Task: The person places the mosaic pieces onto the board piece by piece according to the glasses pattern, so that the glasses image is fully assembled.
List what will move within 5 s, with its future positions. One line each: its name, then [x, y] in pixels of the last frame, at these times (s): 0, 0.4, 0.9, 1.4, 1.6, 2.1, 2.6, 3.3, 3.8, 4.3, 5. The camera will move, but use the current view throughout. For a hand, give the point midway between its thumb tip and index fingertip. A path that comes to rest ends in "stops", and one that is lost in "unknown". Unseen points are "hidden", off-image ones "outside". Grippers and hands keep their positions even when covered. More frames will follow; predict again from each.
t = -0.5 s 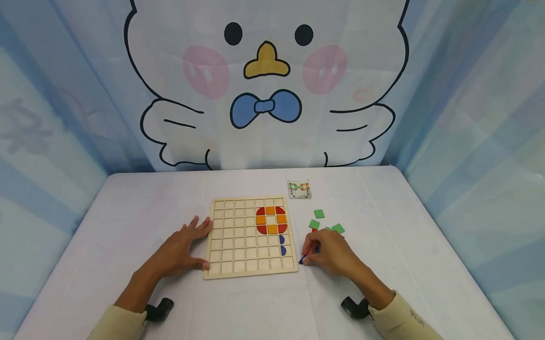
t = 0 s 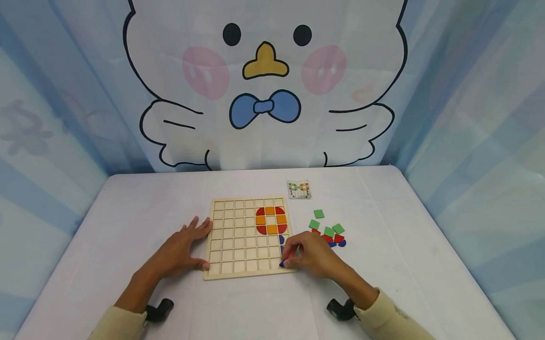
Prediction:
green square tile: [314, 224] [314, 224] [314, 224] [313, 223] [313, 223] [310, 225] [290, 224] [255, 221] [249, 221] stops
right hand: [285, 261] [278, 264] [280, 261] [306, 227] [313, 224] [312, 223] [294, 222] [259, 219] [253, 218] [277, 210] [319, 211]

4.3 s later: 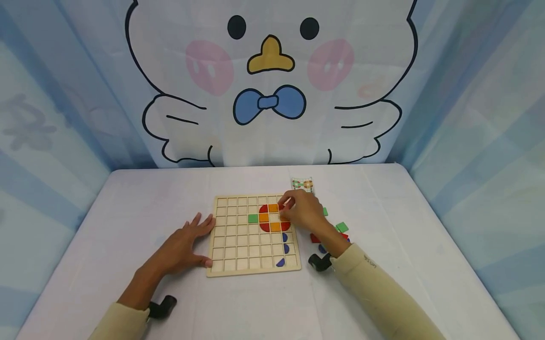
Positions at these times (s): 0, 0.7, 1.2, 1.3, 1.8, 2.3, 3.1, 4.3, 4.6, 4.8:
green square tile: [324, 212] [323, 210] [309, 213] [305, 212] [274, 211] [247, 217] [242, 219] stops
right hand: [281, 208] [323, 209] [312, 209] [308, 209] [277, 209] [251, 214] [256, 215] [317, 227] [317, 230] [313, 230]

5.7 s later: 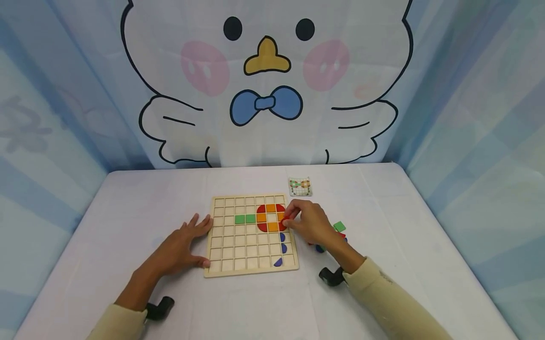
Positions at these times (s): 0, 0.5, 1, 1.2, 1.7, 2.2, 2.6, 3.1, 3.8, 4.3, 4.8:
red quarter-circle tile: [285, 219] [266, 217] [247, 213] [243, 210] [240, 208] stops
green square tile: [339, 227] [339, 227] [339, 227] [339, 227] [339, 227] [339, 227] [339, 227] [339, 227] [339, 227] [336, 227] [316, 218]
right hand: [284, 219] [265, 217] [247, 210] [243, 208] [240, 207] [241, 208] [257, 212] [298, 219] [339, 224] [338, 223] [320, 215]

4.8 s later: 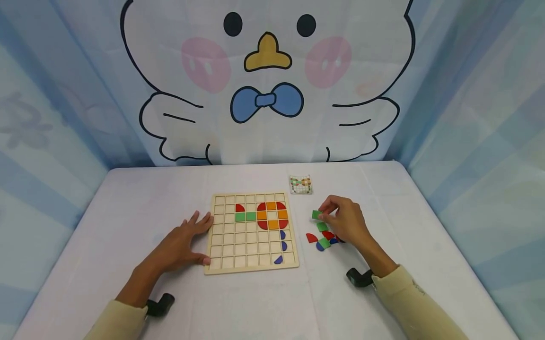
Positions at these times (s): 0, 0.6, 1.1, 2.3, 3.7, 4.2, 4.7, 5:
green square tile: [317, 215] [285, 212] [260, 214] [230, 206] stops
right hand: [320, 213] [288, 210] [265, 212] [235, 205] [248, 208] [261, 213] [280, 216] [292, 218]

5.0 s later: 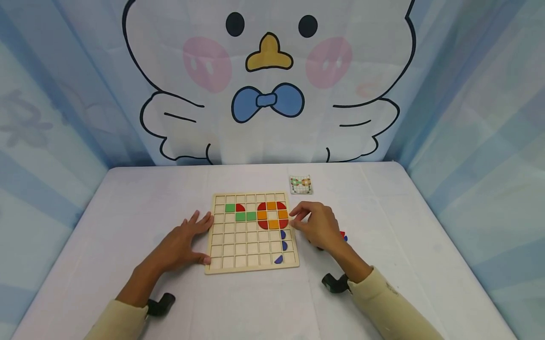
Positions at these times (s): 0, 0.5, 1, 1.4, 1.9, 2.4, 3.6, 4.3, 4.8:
red quarter-circle tile: [312, 237] [312, 237] [310, 237] [306, 234] [297, 226] [280, 221] [239, 212] [221, 208] [219, 210]
right hand: [292, 218] [306, 228] [309, 237] [304, 235] [296, 225] [279, 222] [236, 214] [226, 205] [223, 206]

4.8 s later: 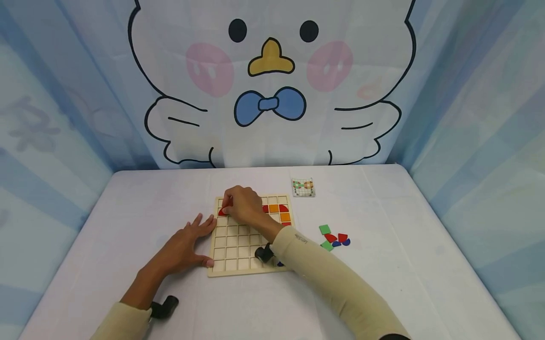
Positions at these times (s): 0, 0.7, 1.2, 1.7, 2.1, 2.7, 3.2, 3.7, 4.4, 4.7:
green square tile: [324, 230] [324, 230] [324, 230] [324, 230] [324, 230] [324, 230] [324, 230] [325, 230] [305, 228] [288, 227]
right hand: [226, 209] [223, 210] [230, 212] [253, 216] [274, 217] [302, 221] [319, 225] [324, 228] [307, 226] [291, 225]

